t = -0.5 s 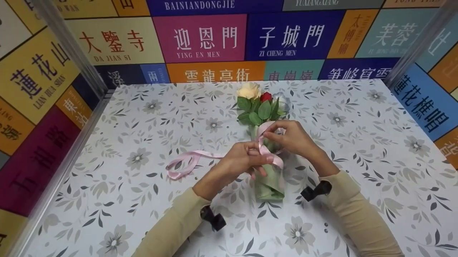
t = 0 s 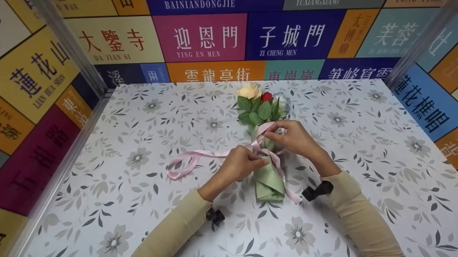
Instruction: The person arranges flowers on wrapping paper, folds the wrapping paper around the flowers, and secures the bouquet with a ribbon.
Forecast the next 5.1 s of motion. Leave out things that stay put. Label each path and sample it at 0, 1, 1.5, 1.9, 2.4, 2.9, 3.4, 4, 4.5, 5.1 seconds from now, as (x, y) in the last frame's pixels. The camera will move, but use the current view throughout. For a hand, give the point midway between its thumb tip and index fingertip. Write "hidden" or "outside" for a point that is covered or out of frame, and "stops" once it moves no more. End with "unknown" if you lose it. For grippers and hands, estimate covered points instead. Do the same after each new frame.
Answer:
left hand: (271, 159) (264, 137) (261, 136) (260, 136) (260, 136) (259, 137) (258, 137) (256, 138) (254, 142) (253, 141)
right hand: (270, 132) (268, 134) (265, 152) (274, 162) (290, 180) (302, 187) (317, 186) (330, 188) (329, 186) (286, 148)

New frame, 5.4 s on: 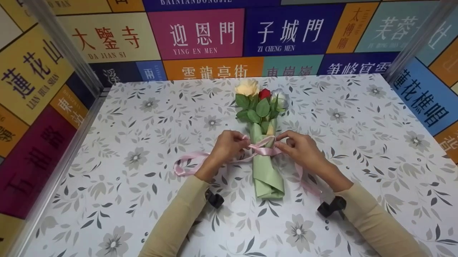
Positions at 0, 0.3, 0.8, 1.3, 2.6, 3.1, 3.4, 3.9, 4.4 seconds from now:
left hand: (253, 139) (253, 140) (250, 138) (247, 138) (263, 148) (260, 146) stops
right hand: (279, 140) (278, 144) (298, 170) (323, 178) (283, 153) (280, 147) (272, 141) (265, 144) (269, 144)

